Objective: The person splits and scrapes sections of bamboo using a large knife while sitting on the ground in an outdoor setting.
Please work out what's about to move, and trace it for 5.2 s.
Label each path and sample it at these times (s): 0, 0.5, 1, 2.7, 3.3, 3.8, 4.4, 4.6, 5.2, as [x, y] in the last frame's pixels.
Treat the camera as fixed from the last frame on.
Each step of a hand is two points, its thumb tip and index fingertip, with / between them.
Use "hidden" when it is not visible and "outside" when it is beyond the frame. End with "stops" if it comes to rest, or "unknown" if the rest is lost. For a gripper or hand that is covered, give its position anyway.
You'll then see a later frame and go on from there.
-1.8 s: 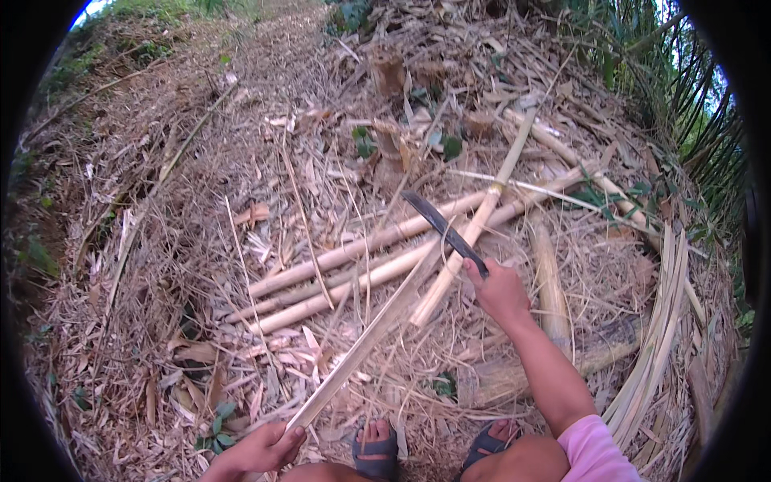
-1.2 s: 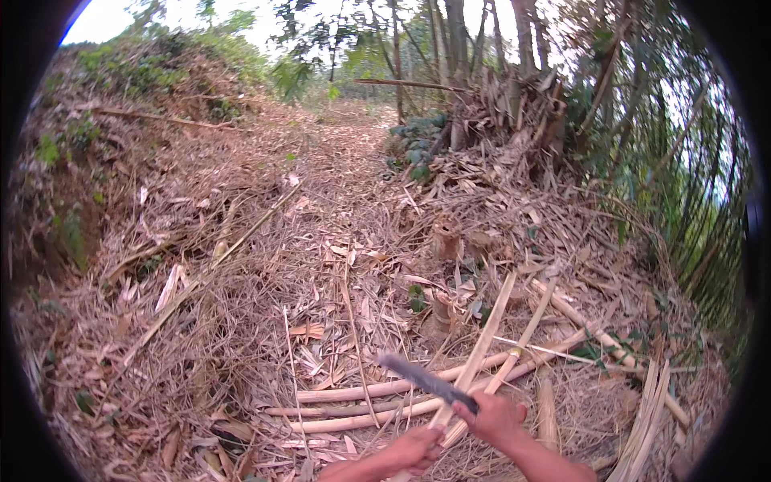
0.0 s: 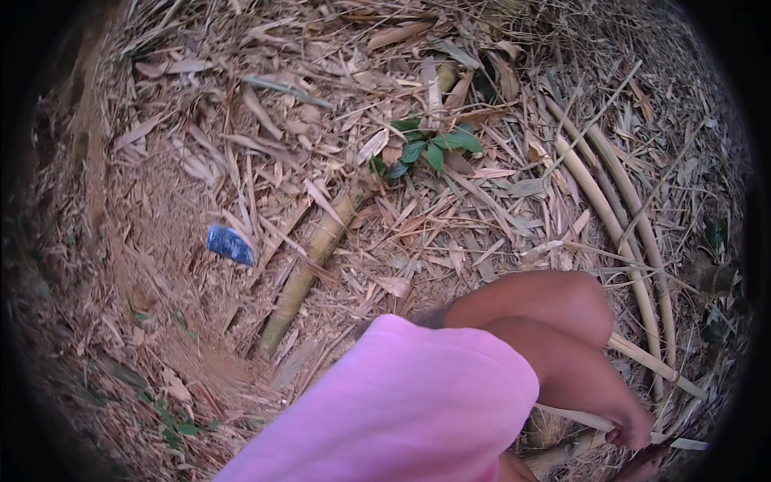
large knife with reddish-brown handle: hidden [632, 386] [667, 390] [655, 384] [682, 400] [671, 433] [683, 439] [675, 458] [690, 433]
long flat split bamboo strip: [608, 425] [618, 413] [647, 407] [590, 391] [554, 386] [605, 356] [623, 423] [623, 442] [652, 444]
left hand: [630, 451]/[619, 451] [623, 426]/[604, 432] [645, 412]/[625, 415] [576, 396]/[551, 406] [504, 402]/[484, 402] [515, 380]/[489, 386] [562, 414]/[540, 424] [566, 433]/[551, 433] [663, 444]/[654, 443]
right hand: [650, 449]/[668, 444] [622, 422]/[615, 434] [648, 418]/[638, 426] [665, 408]/[658, 409] [666, 418]/[652, 417] [674, 434]/[663, 417] [689, 422]/[676, 428] [688, 439]/[675, 443] [663, 464]/[654, 440]

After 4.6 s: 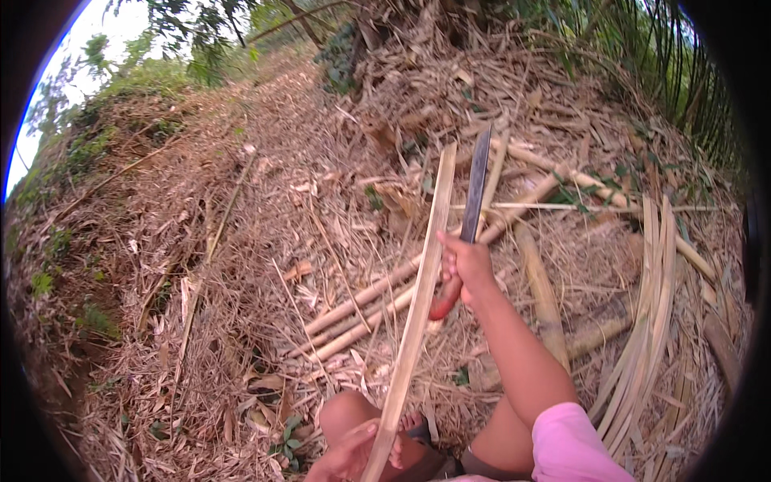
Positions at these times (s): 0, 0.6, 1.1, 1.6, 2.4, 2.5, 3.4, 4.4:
large knife with reddish-brown handle: [470, 225] [389, 277] [386, 338] [428, 247] [391, 317] [401, 306] [410, 294] [409, 336]
long flat split bamboo strip: [406, 359] [396, 332] [402, 343] [398, 332] [399, 328] [400, 328] [412, 320] [417, 333]
left hand: [379, 421]/[399, 425] [394, 316]/[409, 318] [407, 341]/[407, 356] [400, 340]/[410, 346] [392, 327]/[407, 342] [394, 328]/[409, 344] [404, 323]/[423, 326] [416, 337]/[423, 342]
right hand: [439, 232]/[450, 247] [405, 306]/[427, 304] [403, 348]/[440, 331] [441, 272]/[474, 275] [407, 327]/[443, 312] [418, 316]/[453, 302] [424, 302]/[455, 294] [420, 345]/[452, 329]

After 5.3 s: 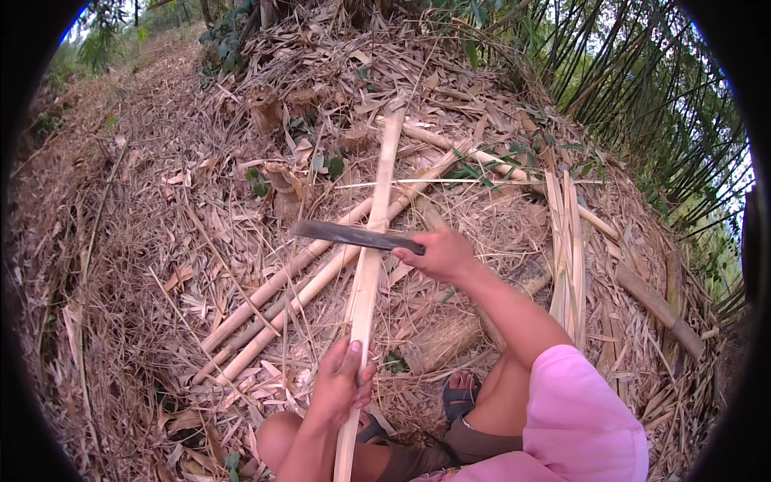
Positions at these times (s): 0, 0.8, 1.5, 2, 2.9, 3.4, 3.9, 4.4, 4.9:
large knife with reddish-brown handle: [373, 240] [337, 319] [331, 264] [302, 326] [313, 269] [314, 328] [316, 318] [335, 218] [365, 183]
long flat split bamboo strip: [359, 339] [348, 333] [340, 304] [326, 318] [342, 328] [332, 328] [335, 324] [343, 328] [352, 325]
left hand: [356, 343]/[371, 349] [346, 342]/[356, 346] [313, 334]/[328, 327] [315, 328]/[329, 319] [334, 338]/[356, 353] [329, 347]/[349, 362] [332, 339]/[348, 356] [339, 338]/[355, 353] [350, 338]/[364, 354]
right hand: [387, 268]/[414, 263] [361, 327]/[385, 300] [342, 320]/[344, 319] [336, 353]/[346, 348] [348, 297]/[377, 271] [342, 323]/[378, 286] [343, 305]/[375, 276] [360, 239]/[388, 229] [388, 206]/[407, 211]

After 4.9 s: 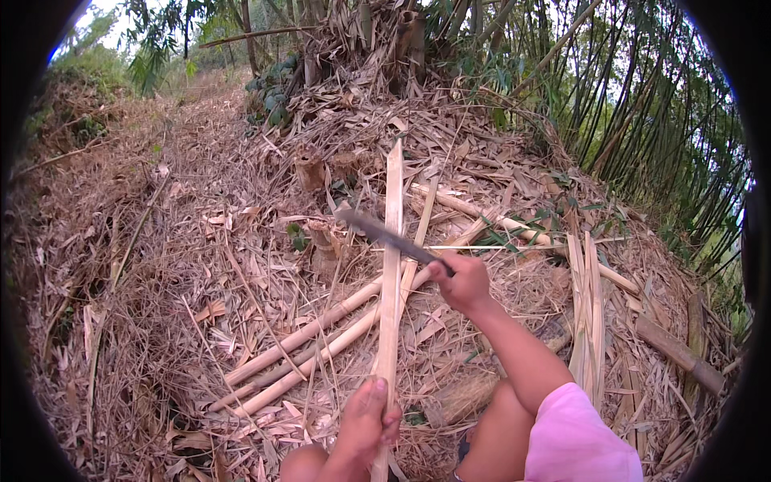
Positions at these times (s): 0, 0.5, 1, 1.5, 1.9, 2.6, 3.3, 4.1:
large knife with reddish-brown handle: [407, 248] [407, 258] [382, 276] [403, 299] [364, 354] [357, 393] [366, 352] [381, 281]
long flat split bamboo strip: [385, 369] [399, 384] [375, 373] [388, 374] [356, 371] [353, 390] [358, 404] [368, 405]
left hand: [383, 379]/[394, 396] [393, 387]/[403, 404] [368, 384]/[383, 399] [381, 404]/[388, 409] [345, 378]/[370, 390] [353, 401]/[367, 406] [356, 408]/[371, 417] [364, 414]/[376, 424]
right hand: [426, 269]/[441, 274] [420, 272]/[441, 275] [395, 290]/[417, 276] [383, 355]/[394, 368] [358, 374]/[366, 372] [373, 389]/[400, 349] [384, 338]/[407, 319] [393, 300]/[413, 301]

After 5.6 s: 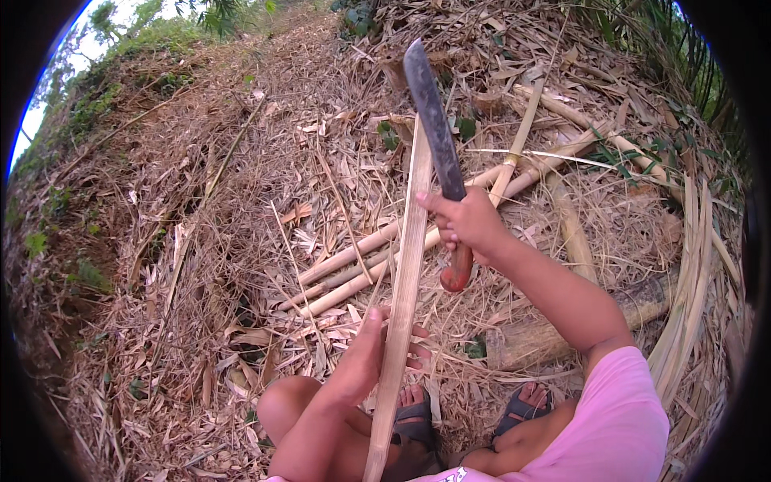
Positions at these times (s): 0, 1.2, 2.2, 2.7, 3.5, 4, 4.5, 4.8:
large knife with reddish-brown handle: [447, 171] [525, 139] [381, 316] [374, 316] [366, 325] [407, 217] [401, 275] [403, 291]
long flat split bamboo strip: [400, 321] [416, 342] [362, 305] [365, 298] [369, 307] [371, 301] [268, 256] [263, 262]
left hand: [373, 306]/[412, 321] [407, 341]/[426, 358] [352, 306]/[380, 323] [354, 301]/[378, 327] [386, 331]/[398, 337] [352, 299]/[385, 321] [257, 256]/[281, 248] [255, 268]/[276, 252]
right hand: [420, 196]/[440, 211] [514, 142]/[503, 166] [417, 278]/[405, 221] [422, 322]/[395, 251] [389, 333]/[426, 295] [436, 231]/[456, 247] [392, 332]/[400, 320] [397, 348]/[400, 325]

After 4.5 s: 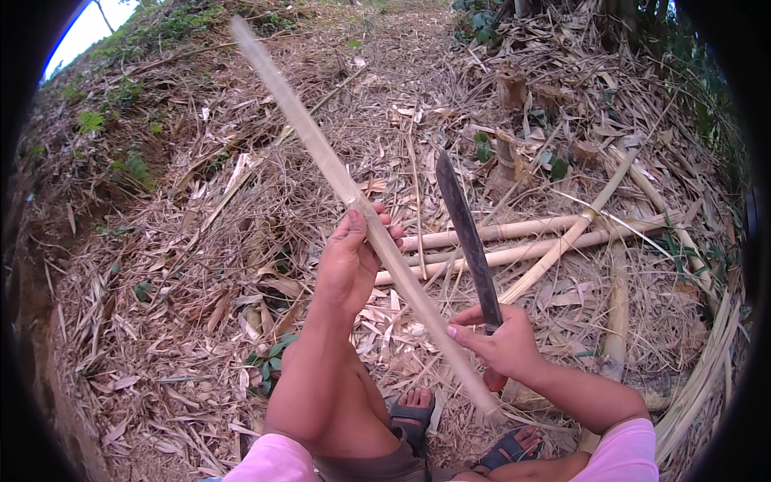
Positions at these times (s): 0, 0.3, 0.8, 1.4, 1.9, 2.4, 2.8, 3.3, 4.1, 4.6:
large knife with reddish-brown handle: [482, 280] [475, 295] [510, 247] [544, 185] [464, 339] [448, 346] [453, 335] [483, 301] [551, 241] [570, 219]
long flat split bamboo strip: [365, 212] [357, 216] [325, 230] [357, 306] [463, 342] [458, 346] [456, 341] [451, 355] [446, 382] [440, 378]
left hand: [355, 208]/[380, 210] [348, 219]/[372, 212] [294, 235]/[252, 210] [369, 307]/[358, 326] [461, 347]/[467, 365] [456, 361]/[456, 380] [451, 358]/[460, 368] [449, 371]/[456, 376] [438, 398]/[442, 405] [433, 397]/[439, 409]
right hand: [455, 330]/[462, 321] [450, 346]/[457, 326] [482, 300]/[489, 277] [533, 227]/[538, 205] [475, 360]/[502, 350] [458, 361]/[494, 347] [468, 340]/[501, 332] [497, 319]/[528, 305] [554, 257]/[571, 267] [580, 229]/[587, 252]

